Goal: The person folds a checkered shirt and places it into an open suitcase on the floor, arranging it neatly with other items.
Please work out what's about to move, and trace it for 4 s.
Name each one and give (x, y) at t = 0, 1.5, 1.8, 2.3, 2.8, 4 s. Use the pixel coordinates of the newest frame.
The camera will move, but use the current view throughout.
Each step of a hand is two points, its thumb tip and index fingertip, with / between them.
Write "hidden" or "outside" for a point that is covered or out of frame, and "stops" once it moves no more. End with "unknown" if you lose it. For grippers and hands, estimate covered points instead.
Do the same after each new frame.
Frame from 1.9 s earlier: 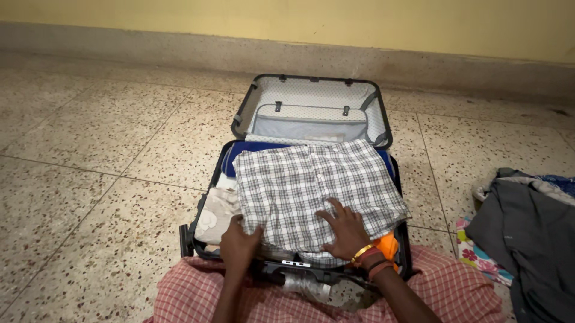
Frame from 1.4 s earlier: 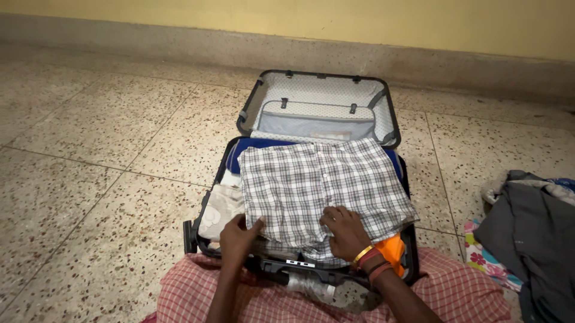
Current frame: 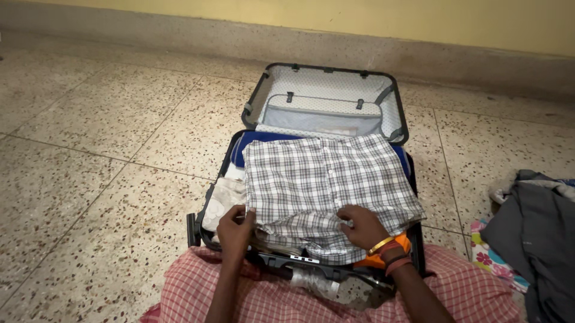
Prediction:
left hand: (253, 210)/(249, 210) (263, 227)/(258, 228) (257, 218)/(250, 231) (265, 221)/(243, 217) (259, 217)/(246, 210) (276, 224)/(267, 220)
right hand: (340, 226)/(339, 218) (339, 247)/(338, 240) (328, 234)/(342, 242) (333, 227)/(343, 235) (339, 224)/(340, 224) (318, 180)/(320, 179)

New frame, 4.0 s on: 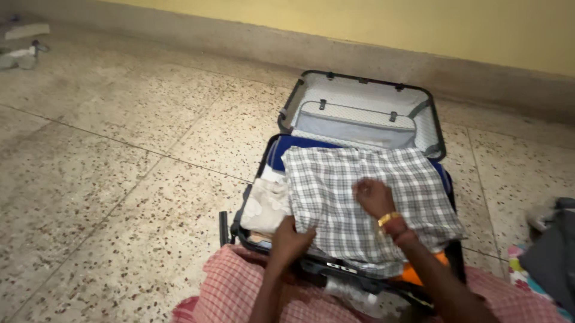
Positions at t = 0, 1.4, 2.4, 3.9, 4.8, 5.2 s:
black and white checkered shirt: (364, 208) (364, 201) (371, 205) (364, 205) (355, 195) (351, 194)
left hand: (313, 230)/(302, 226) (310, 226)/(305, 232) (325, 230)/(310, 230) (309, 222)/(297, 219) (305, 217)/(293, 214) (328, 204)/(316, 191)
right hand: (355, 190)/(357, 189) (283, 175)/(285, 154) (316, 157)/(314, 145) (302, 184)/(307, 174) (290, 169)/(300, 149) (310, 151)/(308, 142)

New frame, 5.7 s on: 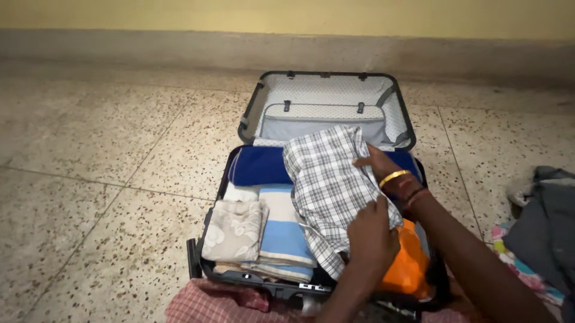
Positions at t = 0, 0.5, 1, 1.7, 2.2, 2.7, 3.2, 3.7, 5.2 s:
black and white checkered shirt: (334, 190) (336, 196) (332, 194) (336, 199) (341, 199) (325, 203) (330, 200) (333, 199) (337, 203)
left hand: (394, 230)/(384, 206) (405, 246)/(400, 224) (364, 260)/(336, 225) (362, 274)/(340, 254) (354, 266)/(332, 260) (305, 233)/(297, 223) (354, 153)/(359, 150) (350, 142)/(339, 140) (357, 130)/(338, 135)
right hand: (353, 162)/(347, 146) (359, 166)/(368, 148) (367, 196)/(377, 188) (368, 186)/(378, 183) (372, 200)/(384, 194) (343, 194)/(351, 176) (352, 222)/(379, 190) (361, 218)/(375, 200) (364, 216)/(367, 207)

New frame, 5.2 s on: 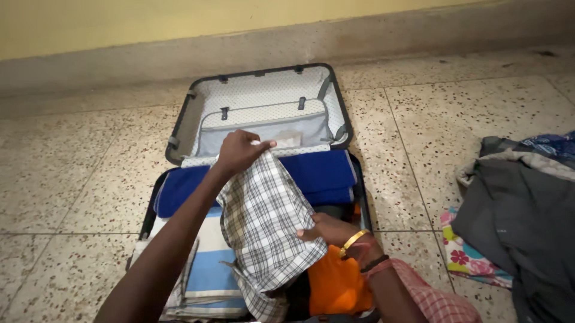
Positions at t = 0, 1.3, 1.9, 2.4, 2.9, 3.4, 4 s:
black and white checkered shirt: (268, 224) (253, 225) (248, 229) (252, 235) (256, 236) (246, 233) (259, 226)
left hand: (274, 144)/(259, 150) (258, 304)/(242, 271) (243, 313)/(230, 304) (243, 298)/(228, 304) (245, 305)/(229, 267) (236, 295)/(219, 265) (240, 292)/(223, 271)
right hand: (298, 233)/(305, 219) (276, 255)/(258, 224) (276, 225)/(270, 205) (219, 203)/(214, 178) (215, 213)/(212, 192) (274, 298)/(273, 259) (290, 288)/(301, 268)

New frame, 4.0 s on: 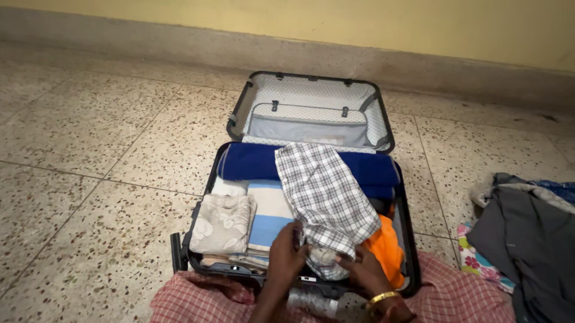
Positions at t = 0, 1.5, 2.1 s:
left hand: (309, 246)/(297, 226) (330, 273)/(321, 274) (351, 286)/(345, 255)
right hand: (339, 258)/(347, 246) (334, 274)/(346, 253) (344, 264)/(343, 258)

